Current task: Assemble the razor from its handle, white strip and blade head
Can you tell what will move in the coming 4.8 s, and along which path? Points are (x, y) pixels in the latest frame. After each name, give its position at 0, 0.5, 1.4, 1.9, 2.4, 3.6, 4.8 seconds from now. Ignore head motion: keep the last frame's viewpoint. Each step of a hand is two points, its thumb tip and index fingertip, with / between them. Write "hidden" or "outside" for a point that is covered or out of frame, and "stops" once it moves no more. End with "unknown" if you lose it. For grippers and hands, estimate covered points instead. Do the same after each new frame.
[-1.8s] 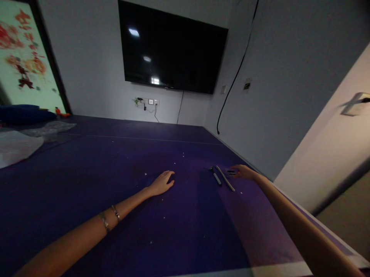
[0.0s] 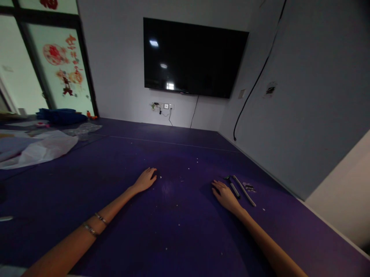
black and silver razor handle: (233, 187) (233, 187) (233, 187) (233, 187) (232, 186) (199, 175) (178, 176)
left hand: (155, 175)/(157, 171) (156, 178)/(157, 174) (155, 178)/(156, 173) (155, 178)/(156, 173) (155, 178)/(156, 173) (201, 172)/(200, 180) (179, 173)/(177, 175)
right hand: (213, 189)/(210, 183) (213, 189)/(210, 184) (214, 189)/(211, 183) (236, 188)/(235, 190) (237, 193)/(234, 193) (204, 181)/(200, 183) (231, 190)/(228, 190)

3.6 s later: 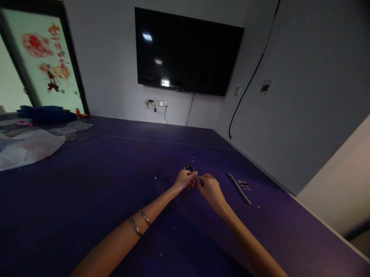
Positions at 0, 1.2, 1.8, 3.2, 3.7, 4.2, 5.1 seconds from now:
black and silver razor handle: (195, 175) (173, 176) stops
curved white strip: (239, 189) (239, 189) (239, 189) (195, 175) (185, 176) stops
left hand: (197, 172)/(196, 179) (175, 173)/(173, 175) (177, 175)/(171, 177) (170, 172)/(169, 177) stops
right hand: (200, 181)/(196, 182) (227, 188)/(224, 188) (240, 185)/(240, 187) (196, 178)/(198, 182) (184, 176)/(186, 178) (198, 172)/(201, 176) (244, 188)/(242, 180)

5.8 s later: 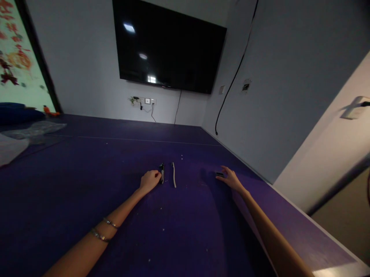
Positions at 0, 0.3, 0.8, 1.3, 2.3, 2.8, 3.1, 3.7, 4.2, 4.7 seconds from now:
dark razor blade head pack: (220, 175) (196, 171) (182, 170) stops
black and silver razor handle: (162, 174) (162, 174) (162, 174) (162, 174) (162, 174) (162, 174) (162, 174) (162, 176) (163, 168) (151, 173)
left hand: (160, 173)/(159, 179) (160, 174)/(159, 179) (160, 174)/(159, 179) (160, 174)/(159, 179) (153, 173)/(151, 168) (153, 173)/(152, 168) (150, 168)/(151, 167) (165, 171)/(162, 170) (166, 163)/(165, 167) (155, 168)/(156, 170)
right hand: (217, 177)/(220, 167) (194, 174)/(197, 164) (179, 174)/(182, 163) (181, 175)/(183, 164) (193, 174)/(192, 170) stops

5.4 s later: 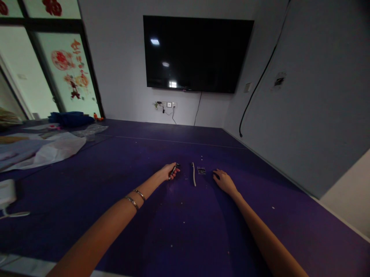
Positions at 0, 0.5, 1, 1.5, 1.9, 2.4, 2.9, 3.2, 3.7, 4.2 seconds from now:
black and silver razor handle: (174, 169) (175, 170) (175, 171) (181, 162) (184, 160) (185, 161) (188, 158) (188, 157) (187, 158) (187, 160)
curved white strip: (194, 174) (194, 174) (194, 174) (194, 174) (194, 174) (194, 174) (193, 173) (201, 169) (211, 147) (204, 155)
left hand: (175, 163)/(178, 170) (177, 166)/(177, 170) (176, 166)/(177, 171) (184, 160)/(186, 163) (188, 161)/(185, 159) (189, 161)/(185, 158) (190, 159)/(187, 156) (193, 160)/(188, 157) (191, 161)/(187, 158) (195, 164)/(189, 161)

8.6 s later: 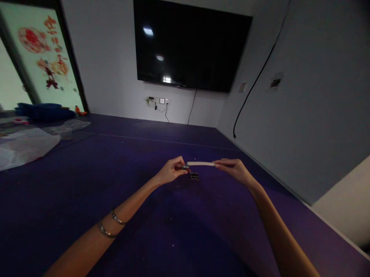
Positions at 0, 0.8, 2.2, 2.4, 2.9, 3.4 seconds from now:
curved white strip: (202, 163) (200, 166) (202, 165) (203, 167) (204, 158) (205, 148)
left hand: (189, 173)/(183, 169) (189, 174)/(184, 170) (189, 174)/(184, 170) (188, 174)/(184, 169) (189, 174)/(184, 168) (184, 167)/(179, 165)
right hand: (217, 167)/(212, 164) (217, 167)/(212, 164) (218, 166)/(213, 163) (218, 167)/(213, 164) (219, 163)/(215, 159) (217, 156)/(214, 156)

